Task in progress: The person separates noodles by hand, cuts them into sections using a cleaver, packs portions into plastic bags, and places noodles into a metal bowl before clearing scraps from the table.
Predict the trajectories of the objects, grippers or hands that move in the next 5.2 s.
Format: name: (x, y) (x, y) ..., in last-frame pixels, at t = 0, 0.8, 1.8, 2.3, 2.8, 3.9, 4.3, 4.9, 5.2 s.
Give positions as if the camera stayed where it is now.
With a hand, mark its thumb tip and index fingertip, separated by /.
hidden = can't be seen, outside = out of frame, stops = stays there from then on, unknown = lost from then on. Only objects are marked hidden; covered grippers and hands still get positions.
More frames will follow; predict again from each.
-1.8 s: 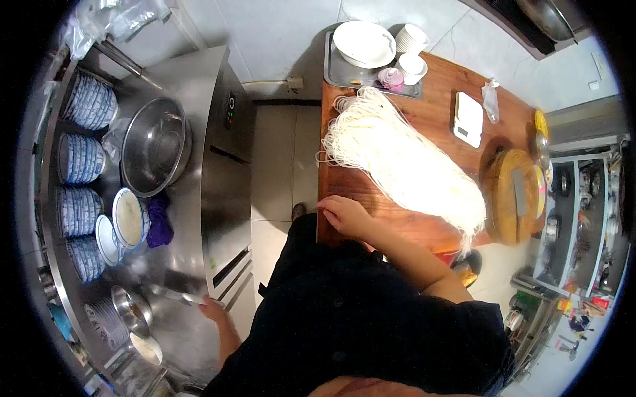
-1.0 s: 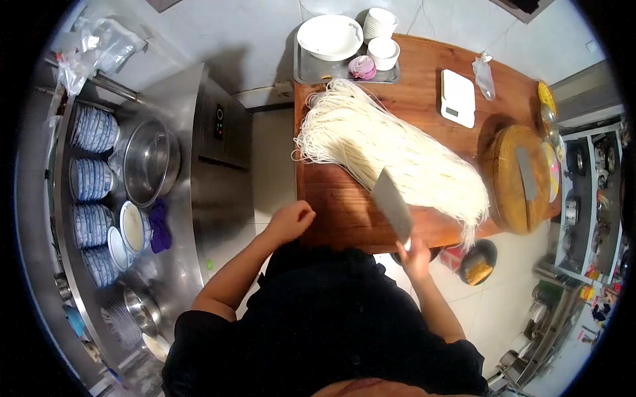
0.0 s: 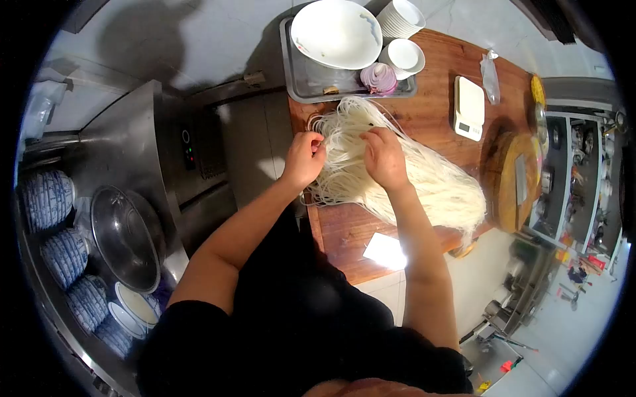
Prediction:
bundle of long white noodles: (399, 177) (399, 174) (392, 174) (386, 174) (395, 174) (388, 175) (386, 174) stops
left hand: (324, 147)/(320, 139) (323, 170)/(313, 156) (330, 131)/(328, 133) (321, 158)/(317, 152) (332, 149)/(329, 149) (318, 158)/(315, 152) (322, 137)/(321, 131) (341, 119)/(330, 108) (351, 113)/(337, 110)
right hand: (370, 147)/(366, 134) (338, 158)/(346, 151) (353, 149)/(352, 147) (364, 141)/(364, 145) (334, 158)/(345, 151) (400, 142)/(397, 144) (428, 147)/(424, 148) (415, 116)/(411, 116) (387, 110)/(389, 108)

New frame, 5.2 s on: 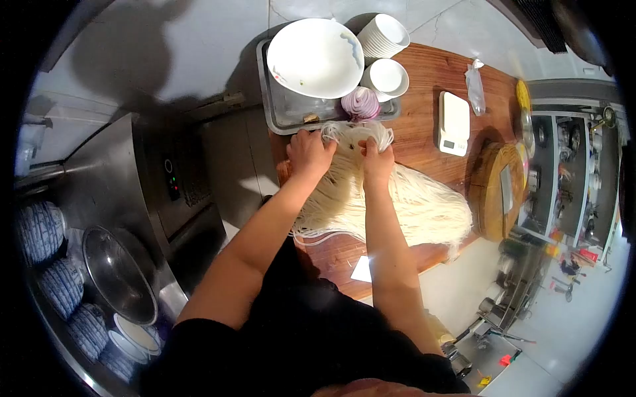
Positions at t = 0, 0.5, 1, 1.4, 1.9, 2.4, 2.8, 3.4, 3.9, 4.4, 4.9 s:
bundle of long white noodles: (366, 194) (386, 196) (387, 195) (369, 196) (369, 193) (377, 195) (380, 196) (383, 199) (381, 200) (380, 200) (376, 204)
left hand: (333, 142)/(318, 139) (342, 136)/(326, 134) (345, 145)/(337, 135) (350, 158)/(357, 138) (315, 156)/(313, 142) (354, 136)/(340, 138) (352, 139)/(343, 133) (359, 147)/(358, 151) (367, 148)/(369, 149) (365, 154)/(367, 152) (364, 153)/(362, 153)
right hand: (369, 138)/(371, 135) (358, 136)/(366, 133) (349, 140)/(357, 128) (356, 143)/(367, 125) (381, 146)/(387, 136) (382, 148)/(392, 138) (379, 149)/(389, 136) (398, 150)/(402, 143) (388, 145)/(399, 136) (380, 146)/(389, 135) (368, 153)/(381, 138)

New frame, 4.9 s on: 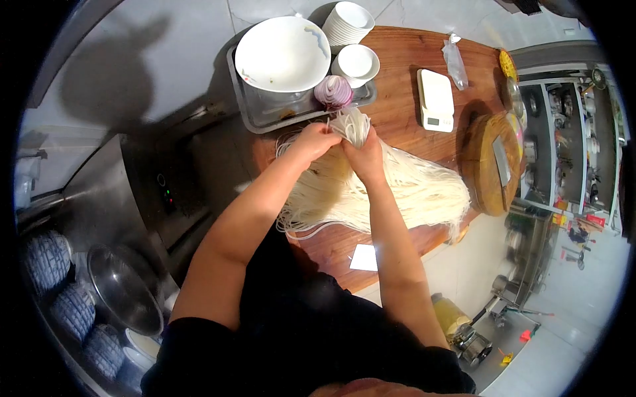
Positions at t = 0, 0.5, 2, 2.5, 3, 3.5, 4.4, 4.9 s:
bundle of long white noodles: (360, 189) (354, 182) (357, 183) (355, 183) (354, 186) (352, 189) (361, 184) (399, 188)
left hand: (340, 139)/(340, 140) (305, 130)/(307, 125) (302, 149)/(297, 140) (332, 138)/(329, 120) (344, 137)/(341, 124) (367, 136)/(356, 122) (324, 172)/(323, 140) (333, 160)/(333, 152)
right hand: (343, 139)/(356, 122) (350, 139)/(364, 123) (352, 144)/(359, 131) (345, 142)/(353, 128) (327, 149)/(345, 124) (335, 140)/(346, 125) (375, 151)/(380, 132) (371, 147)/(376, 133)

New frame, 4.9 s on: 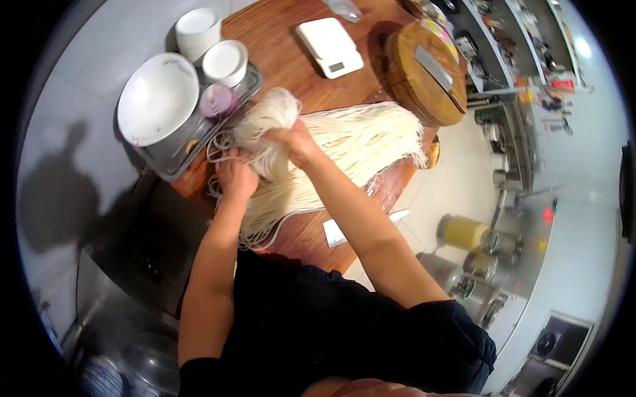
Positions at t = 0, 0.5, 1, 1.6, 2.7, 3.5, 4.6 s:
steel-handled cleaver: (338, 231) (338, 231) (338, 231) (338, 231) (338, 231) (354, 188) (244, 173)
bundle of long white noodles: (323, 154) (300, 160) (284, 167) (293, 164) (308, 172) (291, 173) (273, 175)
left hand: (249, 163)/(246, 154) (234, 179)/(228, 174) (235, 177)/(240, 171) (229, 173)/(228, 166) (236, 192)/(236, 183) (235, 198)/(234, 188) (206, 194)/(203, 189)
right hand: (268, 134)/(266, 117) (276, 127)/(275, 114) (252, 140)/(247, 117) (234, 180)/(240, 156) (362, 229)/(355, 214) (361, 218)/(363, 209) (252, 182)/(250, 176)

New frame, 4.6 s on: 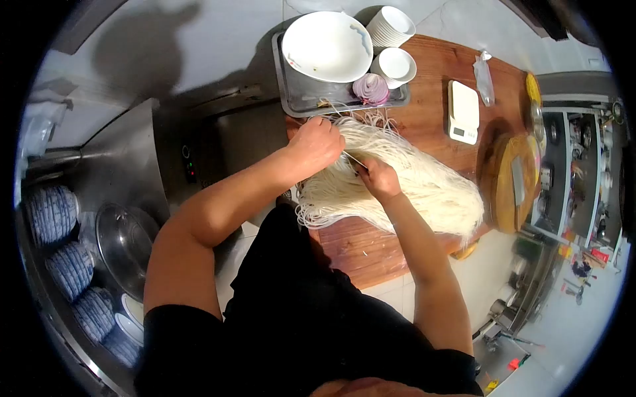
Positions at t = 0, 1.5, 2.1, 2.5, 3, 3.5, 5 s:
steel-handled cleaver: (351, 158) (380, 220) (383, 235) (372, 245) (358, 249) (357, 245) (375, 227)
bundle of long white noodles: (393, 177) (397, 187) (395, 189) (396, 195) (397, 190) (397, 190) (396, 183)
left hand: (328, 149)/(328, 143) (322, 180)/(337, 155) (338, 145)/(341, 122) (319, 222)/(298, 195) (326, 200)/(313, 171) (315, 219)/(323, 207) (324, 175)/(320, 169)
right hand: (359, 169)/(362, 163) (392, 247)/(396, 243) (389, 264)/(393, 258) (380, 273)/(384, 266) (367, 277)/(372, 273) (365, 273)/(370, 267) (379, 257)/(383, 255)

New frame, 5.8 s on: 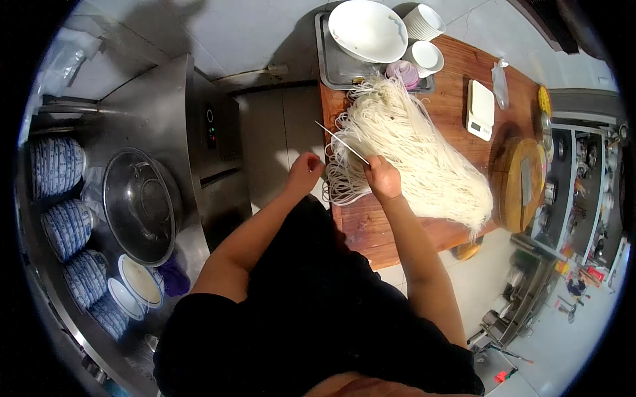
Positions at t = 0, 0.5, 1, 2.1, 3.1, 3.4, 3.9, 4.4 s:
steel-handled cleaver: (345, 145) (343, 131) (368, 149) (333, 171) (334, 160) (401, 185) (437, 266) (447, 260)
left hand: (322, 165)/(316, 158) (332, 193)/(325, 181) (337, 197)/(324, 192) (330, 173)/(328, 175) (329, 173)/(327, 171) (321, 157)/(326, 170) (307, 160)/(302, 165) (436, 199)/(440, 183)
right hand: (368, 168)/(368, 160) (363, 154)/(368, 150) (370, 180)/(375, 178) (351, 191)/(357, 190) (353, 181)/(358, 179) (387, 214)/(392, 210) (425, 282)/(421, 282) (436, 279)/(435, 279)

